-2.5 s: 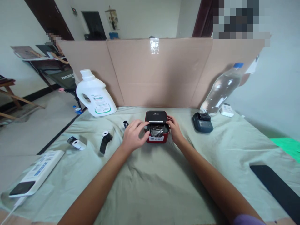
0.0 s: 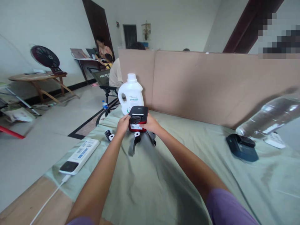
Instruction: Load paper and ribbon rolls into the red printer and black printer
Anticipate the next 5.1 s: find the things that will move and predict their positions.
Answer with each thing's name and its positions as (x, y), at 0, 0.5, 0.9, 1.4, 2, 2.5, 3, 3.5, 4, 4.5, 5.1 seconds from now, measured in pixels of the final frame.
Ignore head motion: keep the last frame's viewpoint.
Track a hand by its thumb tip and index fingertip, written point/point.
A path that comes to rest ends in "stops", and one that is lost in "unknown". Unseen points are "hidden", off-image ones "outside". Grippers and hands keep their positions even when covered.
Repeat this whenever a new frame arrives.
small black printer: (242, 148) (242, 148) (242, 147) (207, 153) (199, 156) stops
left hand: (129, 116)/(130, 114) (135, 114)/(134, 105) (197, 174)/(196, 160) (206, 192)/(202, 171) (202, 177)/(201, 187) (191, 149)/(187, 142) (190, 151)/(187, 143) (192, 150)/(187, 146) (192, 149)/(185, 145) (191, 149)/(186, 146) (189, 150)/(187, 147)
right hand: (139, 126)/(142, 114) (218, 153)/(217, 149) (232, 150)/(251, 148) (199, 157)/(213, 152) (189, 161)/(207, 152) (188, 163)/(207, 152) stops

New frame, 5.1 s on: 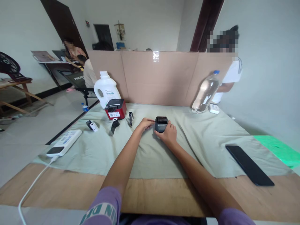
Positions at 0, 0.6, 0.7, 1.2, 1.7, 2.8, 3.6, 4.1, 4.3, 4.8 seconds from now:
left hand: (156, 123)/(156, 122) (154, 124)/(156, 120) (154, 124)/(156, 120) (155, 124)/(157, 119) (154, 124)/(157, 119) (155, 124)/(157, 119) (155, 123)/(157, 116) (160, 120)/(159, 117) (161, 122)/(160, 117) (159, 132)/(156, 121)
right hand: (156, 131)/(169, 121) (156, 131)/(169, 121) (156, 130)/(169, 120) (159, 128)/(167, 122) (161, 127)/(166, 123) (162, 127)/(167, 121) (163, 127)/(166, 124) (167, 127)/(162, 127) (171, 124)/(164, 125) (162, 120)/(161, 119)

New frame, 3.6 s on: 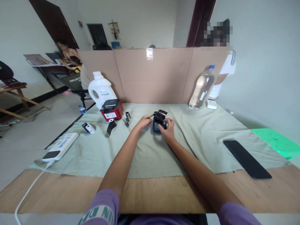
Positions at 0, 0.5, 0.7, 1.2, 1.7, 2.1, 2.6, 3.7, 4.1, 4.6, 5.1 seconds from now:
slim black roll with white end: (112, 124) (112, 124) (112, 124) (112, 124) (112, 124) (112, 124) (112, 124) (112, 124) (111, 125) (134, 115) (157, 114)
thick black roll with white end: hidden hidden hidden (159, 121) (151, 114) (145, 111) (142, 109) (100, 128) (103, 128) stops
left hand: (152, 122)/(154, 115) (157, 119)/(156, 115) (158, 120)/(157, 115) (156, 130)/(153, 120) (144, 114)/(146, 113) (145, 114)/(146, 108) (140, 110)/(140, 107) (103, 128)/(101, 126) (111, 119)/(106, 118) (132, 112)/(130, 110) (155, 124)/(153, 117)
right hand: (160, 125)/(163, 122) (164, 125)/(159, 126) (167, 122)/(161, 123) (159, 119)/(158, 117) (155, 117)/(153, 114) (146, 110)/(146, 110) (141, 112)/(144, 108) (149, 109)/(150, 104) (151, 108)/(152, 103) (143, 114)/(142, 112) (159, 113)/(156, 112)

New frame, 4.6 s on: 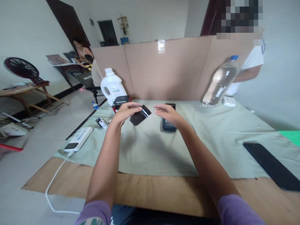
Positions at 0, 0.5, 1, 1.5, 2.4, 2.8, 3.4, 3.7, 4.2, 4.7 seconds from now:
small black printer: (169, 122) (169, 122) (169, 122) (171, 121) (171, 122) (170, 122) (170, 122) (170, 122) (170, 122) (184, 115)
slim black roll with white end: (145, 112) (168, 112) (168, 118) hidden hidden hidden hidden hidden hidden hidden
left hand: (143, 109)/(141, 107) (166, 122)/(164, 115) (166, 124)/(168, 120) (168, 117)/(169, 117) (168, 116)/(169, 116) (166, 114)/(168, 114) (166, 117)/(168, 113) (168, 120)/(170, 118) (167, 118)/(167, 119) (166, 116)/(166, 116)
right hand: (155, 111)/(153, 109) (170, 111)/(167, 109) (171, 114)/(171, 111) (174, 108)/(173, 108) (175, 116)/(173, 115) (174, 117)/(173, 113) (174, 117)/(174, 114) (174, 117)/(174, 116) (174, 119)/(175, 117) (181, 120)/(188, 113)

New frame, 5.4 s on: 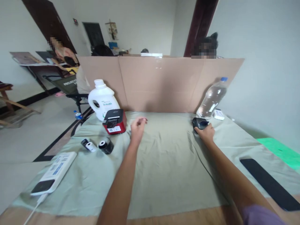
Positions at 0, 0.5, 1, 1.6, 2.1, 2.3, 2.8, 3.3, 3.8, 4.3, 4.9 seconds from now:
red printer with black lid: (115, 122) (115, 121) (134, 110) (164, 134) stops
small black printer: (194, 128) (201, 126) stops
left hand: (142, 120)/(144, 121) (106, 118)/(107, 118) unknown

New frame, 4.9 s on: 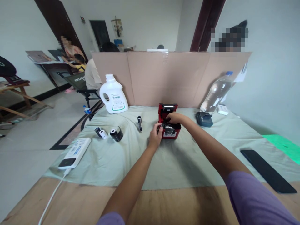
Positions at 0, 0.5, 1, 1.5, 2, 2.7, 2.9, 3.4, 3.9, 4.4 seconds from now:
black ribbon roll with loose tail: (168, 122) (167, 111) (132, 115) (140, 108) (139, 108) (135, 110) (134, 107) (138, 110) (139, 115) (134, 114)
left hand: (161, 127)/(162, 124) (162, 127)/(162, 124) (160, 129)/(162, 128) (142, 115)/(141, 113) (137, 111)/(131, 105) (134, 113)/(132, 105) (132, 109)/(130, 107) (134, 106)/(135, 116) (136, 111)/(136, 113) (137, 114)/(136, 115)
right hand: (170, 122)/(166, 122) (168, 115)/(165, 113) (134, 110)/(134, 111) (141, 109)/(142, 104) (142, 107)/(142, 103) (139, 105)/(139, 107) (138, 111)/(137, 109) (137, 114)/(138, 109) (136, 118)/(135, 115) (136, 117)/(140, 117)

